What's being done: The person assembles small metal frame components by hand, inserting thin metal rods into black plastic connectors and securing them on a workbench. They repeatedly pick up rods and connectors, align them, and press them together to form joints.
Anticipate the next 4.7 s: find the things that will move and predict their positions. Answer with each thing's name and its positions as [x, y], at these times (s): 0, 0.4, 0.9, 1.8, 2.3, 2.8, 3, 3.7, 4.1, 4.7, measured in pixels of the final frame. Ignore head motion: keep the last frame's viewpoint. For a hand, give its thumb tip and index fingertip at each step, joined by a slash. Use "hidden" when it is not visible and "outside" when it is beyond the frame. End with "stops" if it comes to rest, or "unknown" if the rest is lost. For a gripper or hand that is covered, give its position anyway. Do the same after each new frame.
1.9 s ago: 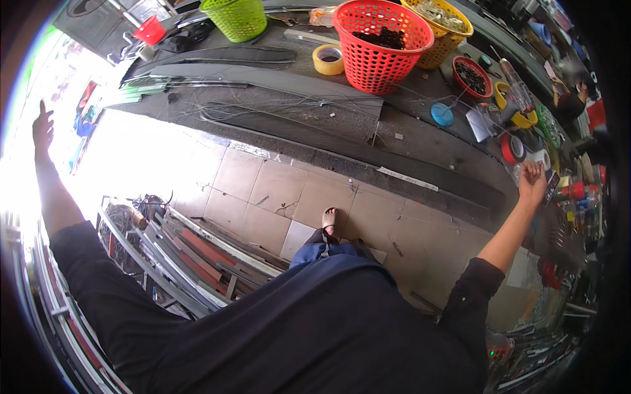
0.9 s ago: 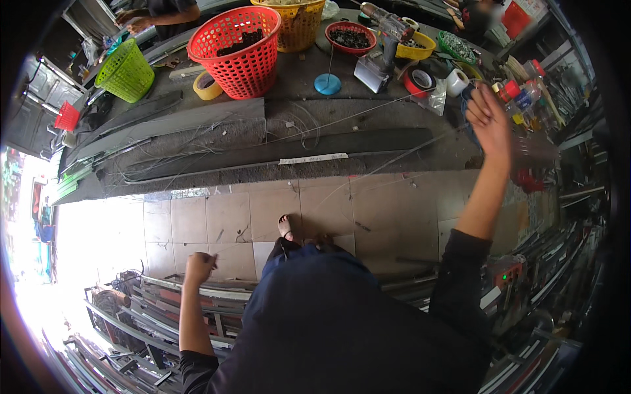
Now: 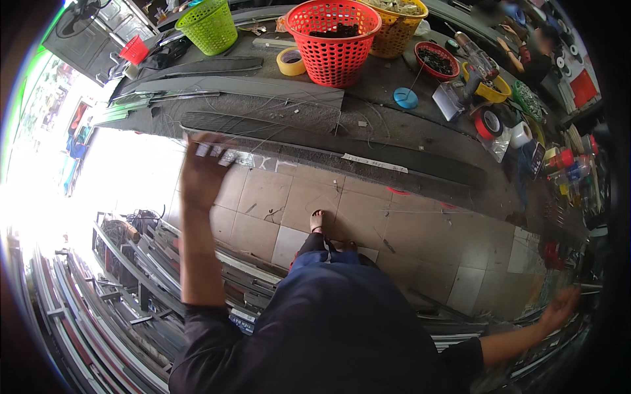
bunch of thin grey cords: [261, 123] [261, 123] [261, 123] [276, 120] [315, 105] [266, 106] [241, 121] stops
single long grey cord: [394, 211] [397, 212] [347, 226] [288, 169] [290, 165] [259, 156] [263, 139] hidden hidden hidden
left hand: [187, 141]/[206, 132] [69, 184]/[72, 179] [307, 264]/[313, 222] [313, 202]/[305, 207] [297, 180]/[290, 190] [253, 163]/[246, 177] [238, 141]/[236, 142] [283, 120]/[273, 107] [309, 130]/[288, 102] [311, 136]/[302, 122]
right hand: [576, 293]/[576, 283] [544, 281]/[543, 281] [339, 237]/[340, 229] [384, 120]/[385, 122] [436, 62]/[439, 66] [386, 97]/[390, 89] [326, 132]/[316, 112] [328, 120]/[317, 99] [360, 127]/[351, 95] [356, 120]/[357, 115]

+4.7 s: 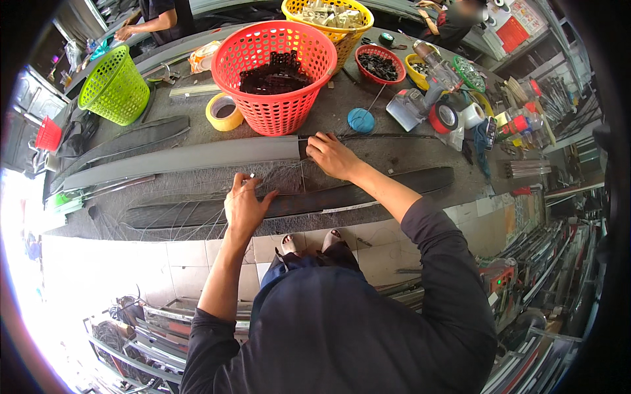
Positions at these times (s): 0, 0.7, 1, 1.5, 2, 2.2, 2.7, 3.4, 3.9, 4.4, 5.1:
bunch of thin grey cords: [202, 202] [258, 174] [262, 170] [205, 187] [202, 163] [212, 159] [215, 153] [169, 129] stops
single long grey cord: hidden hidden hidden [244, 205] [244, 205] [244, 205] [253, 204] [173, 176] [234, 279] [318, 303] [305, 300]
left hand: [274, 194]/[258, 180] [269, 178]/[263, 168] [242, 202]/[236, 194] [121, 226]/[118, 225] [82, 174]/[79, 176] [101, 172]/[95, 177] [294, 145]/[315, 146] [156, 162]/[170, 182] [122, 296]/[154, 316] [188, 287]/[190, 296] [297, 297]/[301, 283]
right hand: [313, 158]/[312, 152] [301, 154]/[304, 146] [304, 140]/[309, 137] [326, 127]/[334, 130] [316, 129]/[321, 125] [309, 140]/[318, 140] [315, 163]/[320, 157] [318, 152]/[319, 134] [273, 291]/[276, 285] [464, 256]/[462, 258] [310, 297]/[312, 293]

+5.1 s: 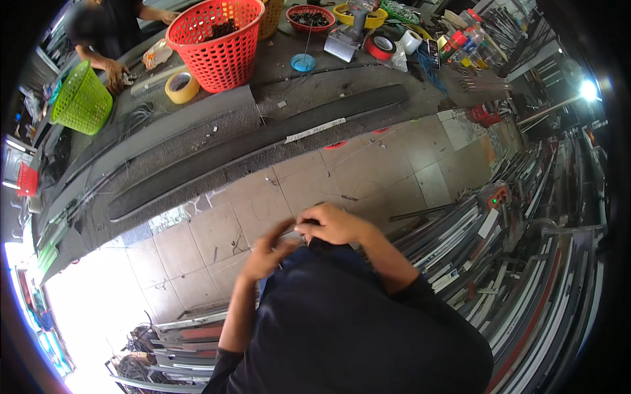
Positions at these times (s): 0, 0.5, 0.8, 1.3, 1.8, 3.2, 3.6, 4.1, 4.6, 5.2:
single long grey cord: [294, 230] [327, 221] [337, 220] [375, 147] [410, 152] [303, 142] [301, 144] [297, 156] [303, 158] [326, 160]
small black plastic connector: hidden hidden hidden [339, 97] [353, 84] [355, 84] [353, 89] [352, 92] [356, 99] [363, 105]
left hand: [289, 240]/[289, 227] [290, 230]/[294, 240] [312, 219]/[312, 205] [337, 98]/[333, 94] [352, 89]/[350, 84] [352, 94]/[357, 79] [352, 97]/[355, 83] [350, 99]/[354, 86] [356, 106]/[356, 95] [361, 114]/[358, 100]
right hand: [299, 229]/[301, 228] [366, 208]/[366, 216] [398, 184]/[391, 195] [408, 122]/[408, 112] [443, 118]/[444, 115] [375, 82]/[382, 79] [370, 84]/[378, 80] [364, 94]/[376, 87] [365, 98]/[374, 93] [367, 103]/[367, 106]

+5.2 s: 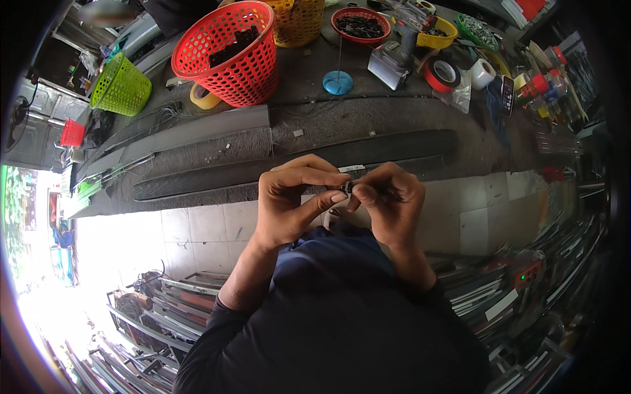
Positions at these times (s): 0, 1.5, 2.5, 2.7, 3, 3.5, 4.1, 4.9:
single long grey cord: [352, 189] [339, 183] [339, 184] [326, 208] [278, 204] [278, 204] [286, 201] [270, 235]
small black plastic connector: [347, 187] [336, 170] [328, 177] [291, 210] [292, 226] [293, 238] [294, 246] [288, 248]
left hand: [342, 198]/[344, 179] [323, 180]/[325, 168] [319, 192]/[323, 170] [292, 220]/[288, 208] [287, 258]/[284, 259] [303, 247]/[303, 247] [293, 246]/[294, 245] [286, 251]/[288, 247]
right hand: [351, 188]/[354, 189] [336, 181]/[343, 181] [327, 180]/[329, 179] [303, 205]/[301, 199] [305, 246]/[308, 244] [299, 222]/[302, 220] [302, 198]/[304, 193] [294, 243]/[297, 241]

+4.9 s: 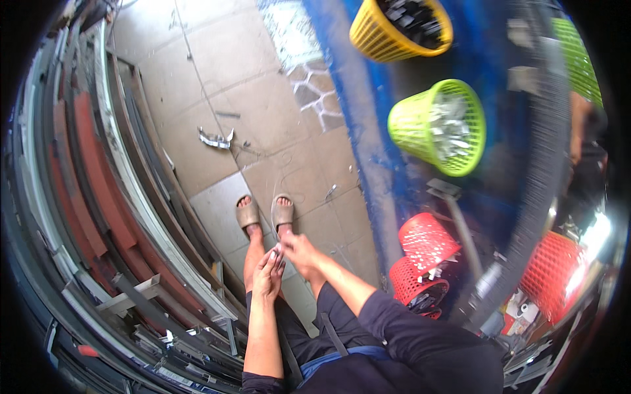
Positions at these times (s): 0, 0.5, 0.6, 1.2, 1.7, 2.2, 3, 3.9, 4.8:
single long grey cord: [283, 217] [306, 278] [315, 279] [337, 318] [355, 344] [398, 345] [431, 361] outside outside
small black plastic connector: [277, 252] [254, 242] [254, 233] [356, 303] [391, 321] [429, 346] [448, 372] outside outside
left hand: [273, 254]/[275, 246] [255, 240]/[251, 230] [250, 231]/[252, 220] [361, 304]/[360, 291] [401, 327]/[394, 307] [432, 352]/[429, 338] [451, 376]/[451, 363] outside outside
right hand: [280, 246]/[282, 246] [310, 296]/[315, 288] [320, 302]/[322, 293] [342, 326]/[353, 306] [371, 350]/[364, 340] [406, 350]/[394, 347] [433, 369]/[432, 363] outside outside

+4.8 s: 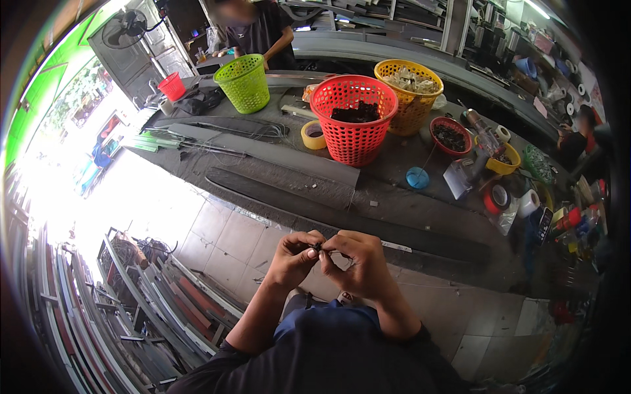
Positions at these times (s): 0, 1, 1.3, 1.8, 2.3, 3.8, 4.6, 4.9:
single long grey cord: [323, 251] [321, 248] [326, 248] [342, 248] [348, 244] [345, 246] [345, 264] [336, 255]
small black plastic connector: [317, 248] [323, 243] [330, 242] [354, 238] [351, 235] [348, 237] [353, 258] [344, 243]
left hand: [312, 255]/[316, 243] [319, 243]/[324, 238] [324, 246]/[330, 240] [336, 244]/[334, 243] [346, 238]/[343, 241] [345, 242]/[345, 239] [339, 267]/[340, 267] [336, 249]/[335, 253]
right hand: [322, 258]/[326, 253] [325, 253]/[328, 245] [329, 247]/[325, 248] [352, 239]/[356, 241] [352, 233]/[356, 235] [349, 236]/[356, 236] [345, 254]/[347, 256] [335, 255]/[338, 256]

